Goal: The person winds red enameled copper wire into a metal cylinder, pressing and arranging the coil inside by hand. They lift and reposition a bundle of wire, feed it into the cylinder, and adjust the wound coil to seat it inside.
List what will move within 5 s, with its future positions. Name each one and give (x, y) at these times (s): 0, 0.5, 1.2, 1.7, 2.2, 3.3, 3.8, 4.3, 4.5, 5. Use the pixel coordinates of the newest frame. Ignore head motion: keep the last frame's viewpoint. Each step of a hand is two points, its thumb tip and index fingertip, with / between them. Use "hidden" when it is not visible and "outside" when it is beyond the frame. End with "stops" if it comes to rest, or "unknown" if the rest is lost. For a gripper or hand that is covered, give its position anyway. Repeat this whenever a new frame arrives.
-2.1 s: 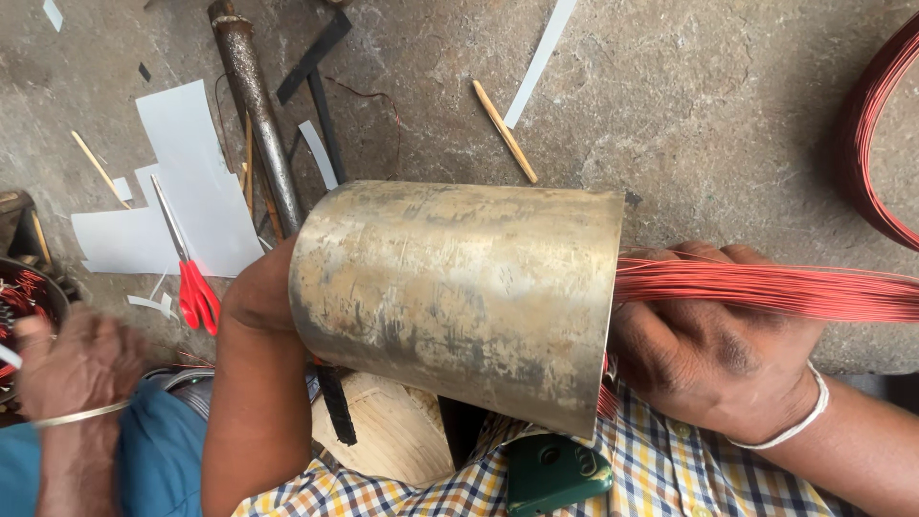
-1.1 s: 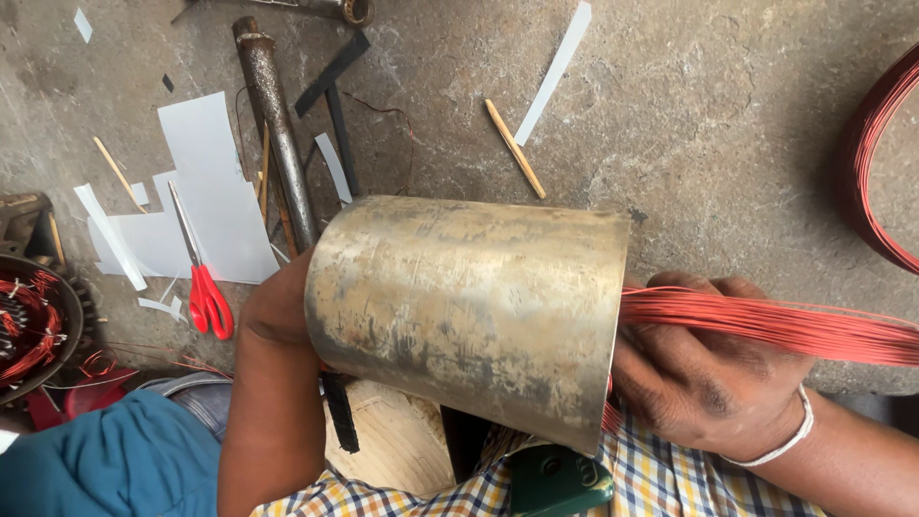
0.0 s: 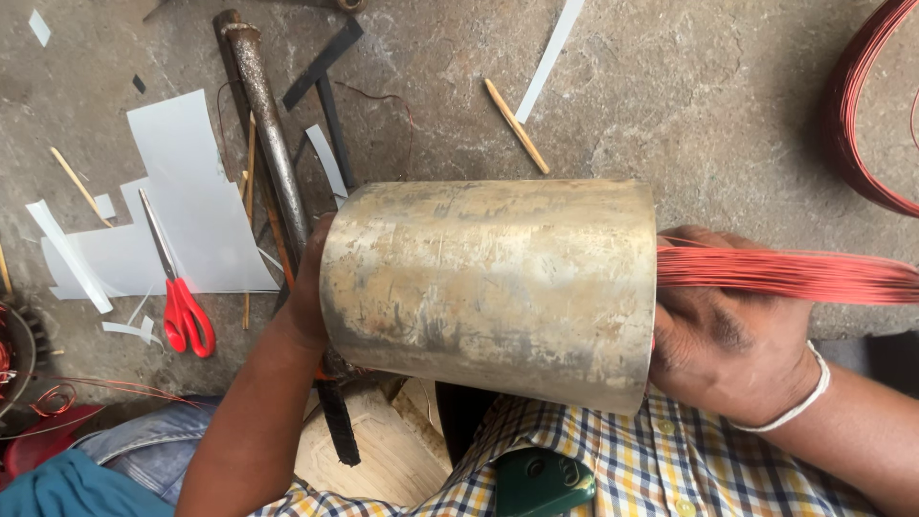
metal cylinder (motor stator): (491, 287) (492, 287) (493, 272) (484, 266) (480, 262) (461, 295) (475, 302) (473, 295) (470, 302) (462, 302)
red copper wire coil bundle: (775, 273) (780, 279) (770, 257) (768, 247) (771, 239) (742, 291) (735, 279) (725, 263) (710, 263) (684, 262)
left hand: (353, 238)/(394, 213) (401, 275)/(396, 252) (340, 247)/(333, 238) (346, 235)/(342, 212) (355, 227)/(349, 197) (360, 244)/(367, 206) (358, 265)/(383, 230) (345, 246)/(382, 228) (351, 265)/(376, 240) (352, 268)/(361, 238)
right hand: (634, 332)/(600, 270) (650, 345)/(621, 298) (643, 324)/(607, 277) (643, 318)/(611, 274) (657, 325)/(621, 278) (649, 346)/(615, 299) (616, 326)/(606, 279) (651, 317)/(629, 277) (647, 324)/(621, 278) (637, 330)/(605, 281)

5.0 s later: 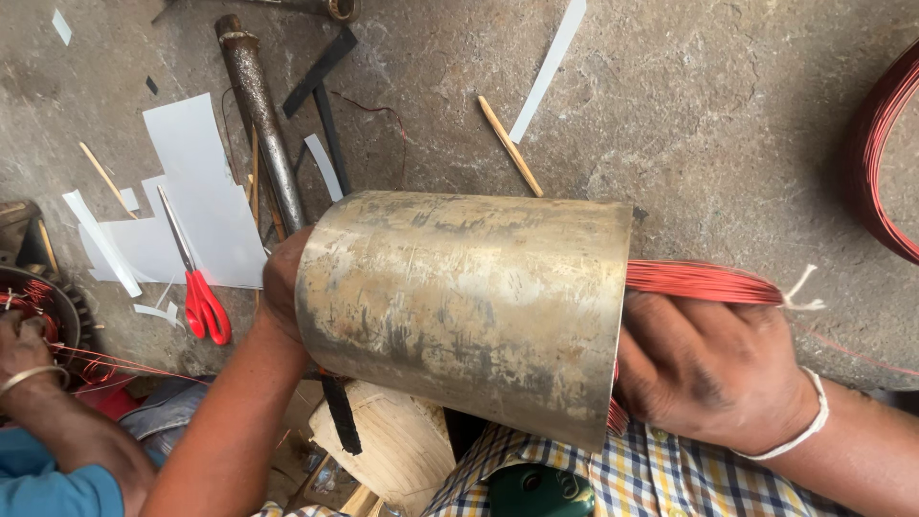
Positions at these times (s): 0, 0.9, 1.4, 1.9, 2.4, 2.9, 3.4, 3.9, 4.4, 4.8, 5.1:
metal cylinder (motor stator): (465, 307) (469, 309) (471, 311) (463, 296) (450, 293) (446, 299) (452, 299) (445, 292) (438, 299) (445, 296) (451, 296)
red copper wire coil bundle: (699, 281) (656, 311) (655, 293) (644, 276) (618, 271) (614, 284) (626, 278) (619, 266) (602, 280) (598, 275) (613, 269)
left hand: (361, 264)/(371, 235) (377, 257)/(375, 234) (384, 260)/(378, 235) (373, 269)/(359, 245) (320, 247)/(351, 221) (293, 252)/(332, 219) (295, 228)/(327, 195) (300, 222)/(333, 191) (299, 223)/(330, 194) (309, 225)/(338, 197) (317, 224)/(346, 193)
right hand: (640, 352)/(609, 300) (606, 366)/(622, 356) (617, 341)/(599, 310) (621, 319)/(603, 296) (683, 367)/(608, 330) (648, 360)/(583, 321) (675, 359)/(594, 320) (677, 354)/(586, 306) (649, 379)/(573, 318) (659, 375)/(588, 322) (665, 354)/(585, 307)

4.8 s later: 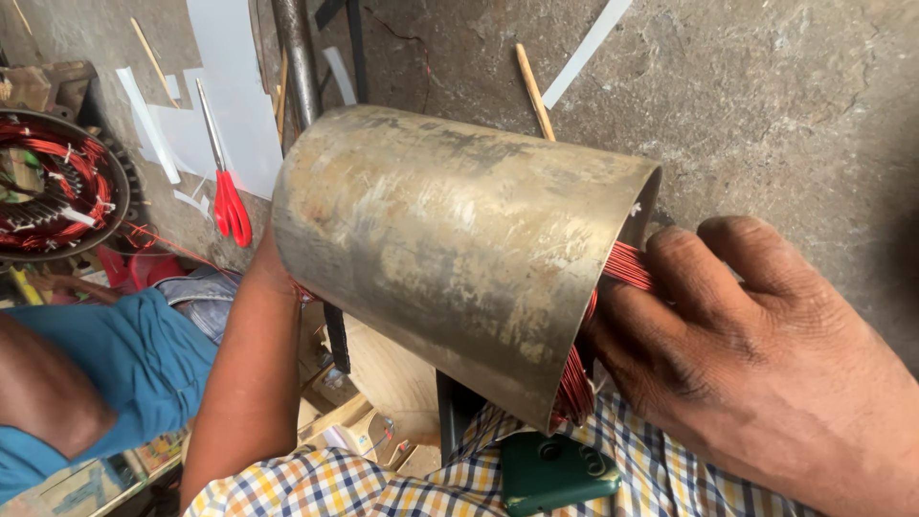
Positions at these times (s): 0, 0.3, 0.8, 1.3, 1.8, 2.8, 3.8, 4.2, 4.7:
red copper wire coil bundle: (626, 266) (645, 263) (638, 273) (626, 267) (617, 273) (618, 267) (646, 250) (641, 244) (621, 272)
left hand: (339, 147)/(375, 121) (347, 148)/(384, 120) (353, 151)/(387, 123) (352, 149)/(384, 119) (348, 160)/(377, 130) (332, 153)/(358, 123) (378, 146)/(402, 115) (375, 150)/(398, 119) (358, 160)/(378, 129)
right hand: (659, 385)/(599, 312) (674, 365)/(602, 296) (651, 379)/(592, 303) (654, 369)/(595, 318) (650, 380)/(585, 317) (638, 386)/(580, 307) (650, 350)/(597, 279) (644, 347)/(596, 274) (642, 380)/(572, 306)

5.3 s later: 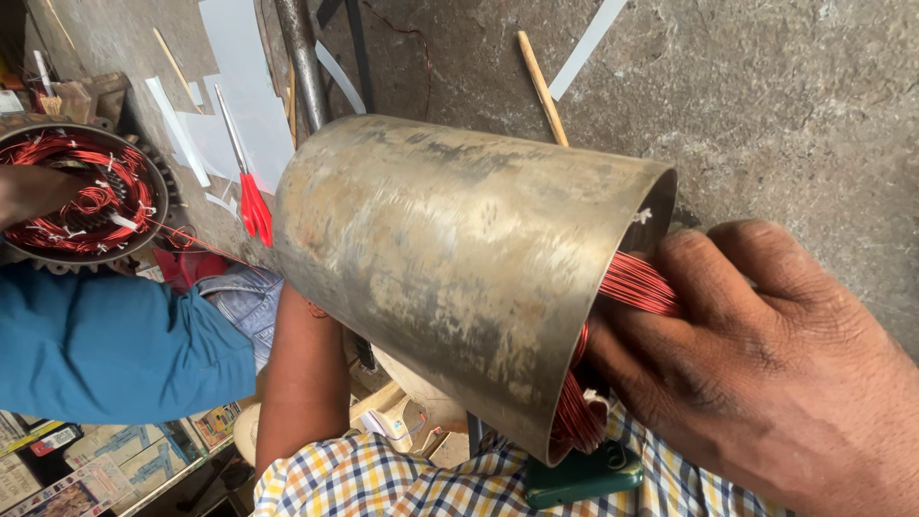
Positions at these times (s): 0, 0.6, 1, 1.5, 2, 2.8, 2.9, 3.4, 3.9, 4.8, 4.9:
metal cylinder (motor stator): (465, 270) (472, 250) (476, 246) (476, 245) (478, 248) (457, 270) stops
red copper wire coil bundle: (639, 284) (662, 276) (687, 258) (683, 263) (670, 270) hidden hidden hidden (688, 275) stops
small white insulation paper strip: hidden hidden hidden hidden hidden hidden (466, 228) (671, 380) (680, 426) (652, 411) (645, 403)
left hand: (357, 164)/(373, 128) (389, 152)/(405, 117) (407, 154)/(422, 121) (410, 161)/(423, 126) (411, 163)/(422, 129) (473, 284)/(435, 231) (494, 272)/(476, 234) (640, 415)/(644, 388) (643, 438)/(644, 429) (648, 436)/(660, 423) (646, 438)/(656, 421)
right hand: (668, 404)/(589, 324) (686, 372)/(627, 289) (700, 340)/(640, 275) (711, 365)/(658, 280) (701, 361)/(653, 294) outside/(875, 233) outside/(876, 315) (680, 418)/(675, 379) (645, 467)/(649, 448) (669, 446)/(668, 449) (678, 440)/(685, 439)

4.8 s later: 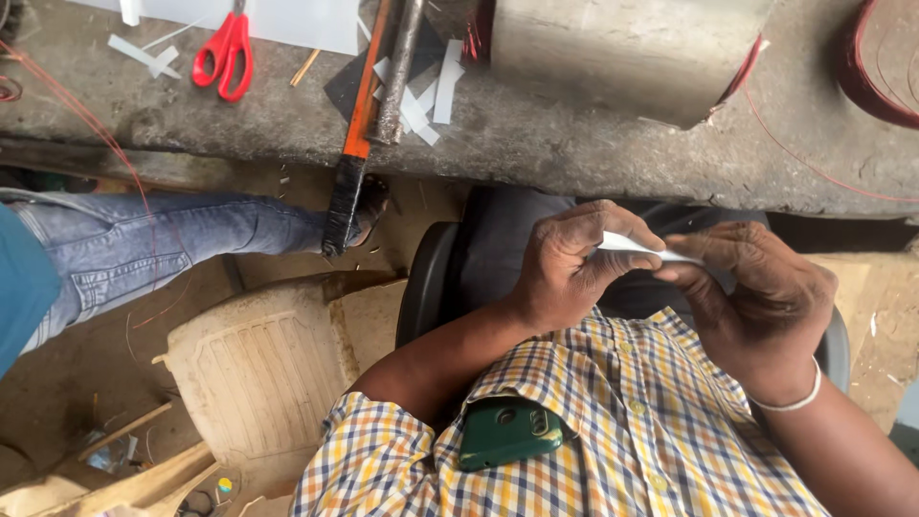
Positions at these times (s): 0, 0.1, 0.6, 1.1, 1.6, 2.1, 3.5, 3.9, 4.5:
metal cylinder (motor stator): (625, 40) (625, 40) (625, 40) (625, 40) (548, 78) (565, 66) hidden hidden hidden
red copper wire coil bundle: (747, 65) (747, 65) (747, 65) (747, 65) (747, 65) (716, 45) hidden hidden hidden
small white insulation paper strip: (646, 250) (639, 248) (650, 274) (676, 110) hidden hidden hidden hidden hidden
left hand: (650, 262)/(657, 251) (650, 262)/(655, 249) (658, 272)/(655, 262) (393, 43)/outside (412, 64)/(408, 22) unknown
right hand: (668, 260)/(678, 246) (669, 262)/(682, 246) (665, 287)/(679, 259) (743, 112)/(759, 81) (657, 143)/(652, 109) (649, 148)/(639, 117) unknown

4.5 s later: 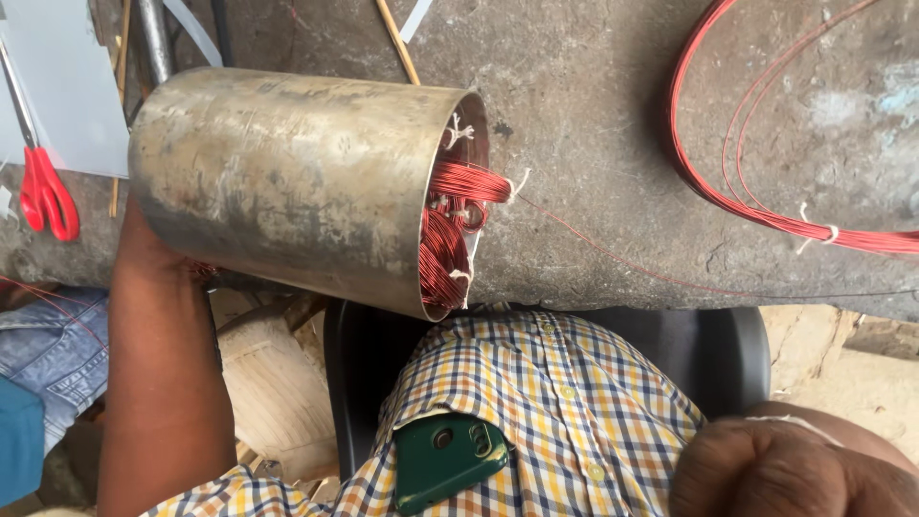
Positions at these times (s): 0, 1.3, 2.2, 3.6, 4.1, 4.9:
metal cylinder (motor stator): hidden (315, 195) (342, 205) (323, 191) (353, 142) (380, 110)
red copper wire coil bundle: hidden (456, 170) (483, 185) (453, 190) (483, 145) (513, 159)
right hand: outside (463, 253)/(440, 200) (473, 258)/(458, 206) (465, 234)/(445, 206) (501, 202)/(469, 159) (491, 174)/(465, 133)

